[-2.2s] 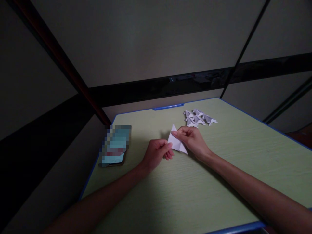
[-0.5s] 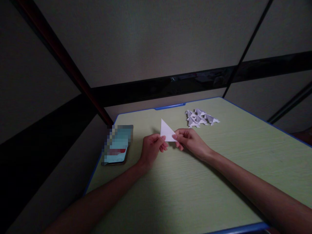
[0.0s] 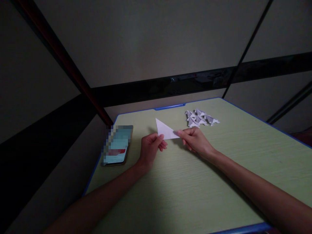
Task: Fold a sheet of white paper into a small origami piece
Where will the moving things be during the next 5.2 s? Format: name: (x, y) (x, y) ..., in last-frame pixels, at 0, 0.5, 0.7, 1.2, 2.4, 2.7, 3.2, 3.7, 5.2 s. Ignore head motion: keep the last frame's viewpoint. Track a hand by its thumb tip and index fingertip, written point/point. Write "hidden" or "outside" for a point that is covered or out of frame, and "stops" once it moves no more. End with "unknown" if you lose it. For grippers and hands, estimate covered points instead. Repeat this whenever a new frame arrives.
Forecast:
white paper sheet: (164, 131) (171, 136) (173, 140) (169, 149) (169, 151) (168, 148) (173, 144) (173, 147) (174, 139)
left hand: (164, 135)/(165, 143) (171, 140)/(171, 149) (175, 143)/(174, 151) (167, 136)/(162, 148) (168, 136)/(164, 147) (170, 139)/(168, 147) (171, 142)/(176, 144) (174, 140)/(175, 146) (170, 141)/(168, 150)
right hand: (176, 130)/(184, 144) (176, 133)/(177, 137) (173, 139)/(180, 145) (167, 143)/(181, 151) (173, 149)/(169, 150) (172, 147)/(176, 150) (172, 140)/(179, 145) (173, 141)/(179, 146) (172, 135)/(177, 141)

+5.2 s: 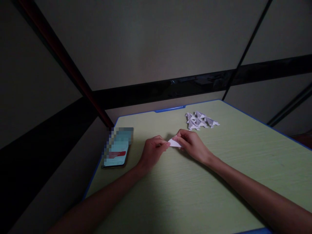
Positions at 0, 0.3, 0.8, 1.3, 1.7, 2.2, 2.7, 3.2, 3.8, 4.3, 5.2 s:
white paper sheet: (175, 142) (170, 138) (169, 153) (170, 154) (171, 152) (171, 153) (168, 151) (167, 148) (174, 144) (168, 146) (170, 138)
left hand: (170, 144)/(168, 153) (166, 141)/(164, 149) (173, 144)/(168, 152) (174, 146)/(170, 151) (173, 144)/(172, 149) (171, 143)/(167, 151) (171, 141)/(167, 150) (165, 137)/(163, 146) (162, 134)/(163, 146) (170, 143)/(172, 141) (166, 138)/(167, 134)
right hand: (172, 137)/(177, 144) (170, 141)/(175, 143) (170, 145)/(178, 151) (174, 144)/(184, 153) (176, 144)/(185, 152) (175, 147)/(182, 153) (174, 142)/(181, 150) (176, 135)/(182, 146) (176, 137)/(185, 147) (172, 138)/(180, 149) (171, 141)/(175, 147)

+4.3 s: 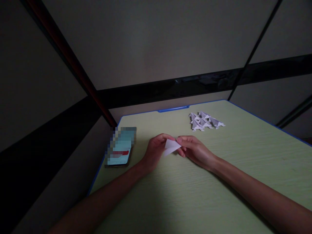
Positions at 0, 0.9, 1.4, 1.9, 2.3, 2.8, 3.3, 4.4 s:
white paper sheet: (172, 146) (173, 138) (176, 139) (180, 140) (177, 145) (176, 143) (168, 140) (169, 138)
left hand: (173, 143)/(175, 141) (169, 138)/(170, 134) (177, 149)/(177, 136) (179, 148)/(181, 137) (171, 140)/(176, 136) (179, 149)/(180, 136) (168, 137)/(171, 139) (169, 140)/(169, 138)
right hand: (176, 139)/(183, 150) (174, 141)/(179, 147) (175, 142)/(180, 146) (182, 133)/(183, 143) (180, 140)/(183, 143) (177, 139)/(182, 143) (175, 139)/(180, 142) (176, 149)/(174, 134)

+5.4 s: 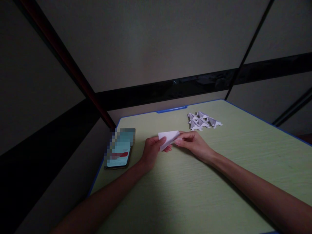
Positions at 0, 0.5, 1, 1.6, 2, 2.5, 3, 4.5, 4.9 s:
white paper sheet: (168, 139) (175, 134) (173, 135) (172, 137) (174, 142) (174, 144) (176, 146) (177, 153) (182, 160)
left hand: (167, 138)/(171, 143) (170, 140)/(165, 130) (168, 140)/(167, 138) (168, 139)/(165, 141) (172, 145)/(171, 140) (173, 143)/(169, 150) (176, 147)/(173, 154) (173, 145)/(173, 150) (178, 151)/(171, 158)
right hand: (175, 142)/(175, 145) (178, 134)/(181, 140) (177, 136)/(178, 141) (176, 135)/(180, 142) (177, 138)/(182, 142) (173, 143)/(180, 135) (176, 134)/(178, 140) (174, 148)/(180, 155) (180, 154)/(188, 159)

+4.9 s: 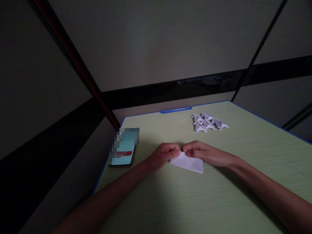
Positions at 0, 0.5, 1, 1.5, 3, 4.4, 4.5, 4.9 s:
white paper sheet: (187, 162) (183, 156) (179, 145) (180, 159) (180, 142) (177, 140) (178, 139) (178, 137)
left hand: (182, 153)/(175, 159) (177, 147)/(175, 153) (173, 141)/(170, 146) (181, 148)/(176, 156) (181, 150)/(177, 145) (177, 144)/(173, 136) (180, 148)/(175, 135) (177, 142)/(176, 139)
right hand: (184, 155)/(193, 161) (192, 151)/(196, 154) (198, 138)/(200, 144) (178, 148)/(186, 158) (178, 150)/(183, 146) (185, 144)/(180, 145) (186, 142)/(182, 143) (185, 140)/(187, 144)

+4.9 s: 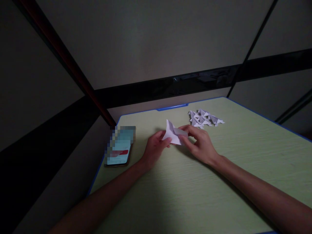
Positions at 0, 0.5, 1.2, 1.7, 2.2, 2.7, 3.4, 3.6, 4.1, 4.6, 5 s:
white paper sheet: (174, 134) (174, 127) (178, 156) (174, 146) (173, 152) (174, 152) (175, 153) (177, 154) (175, 157) (175, 158) (174, 160)
left hand: (173, 139)/(172, 136) (161, 133)/(161, 131) (167, 135)/(166, 136) (171, 140)/(170, 142) (171, 141)/(171, 136) (168, 143)/(173, 136) (173, 141)/(173, 146) (175, 142)/(173, 150) stops
right hand: (181, 137)/(183, 141) (182, 132)/(185, 121) (173, 145)/(173, 140) (178, 137)/(182, 134) (182, 137)/(181, 135) (185, 136)/(186, 140) (180, 139)/(178, 130) (180, 141)/(178, 138) (178, 144)/(175, 139) (178, 144)/(174, 141) (175, 147)/(174, 142)

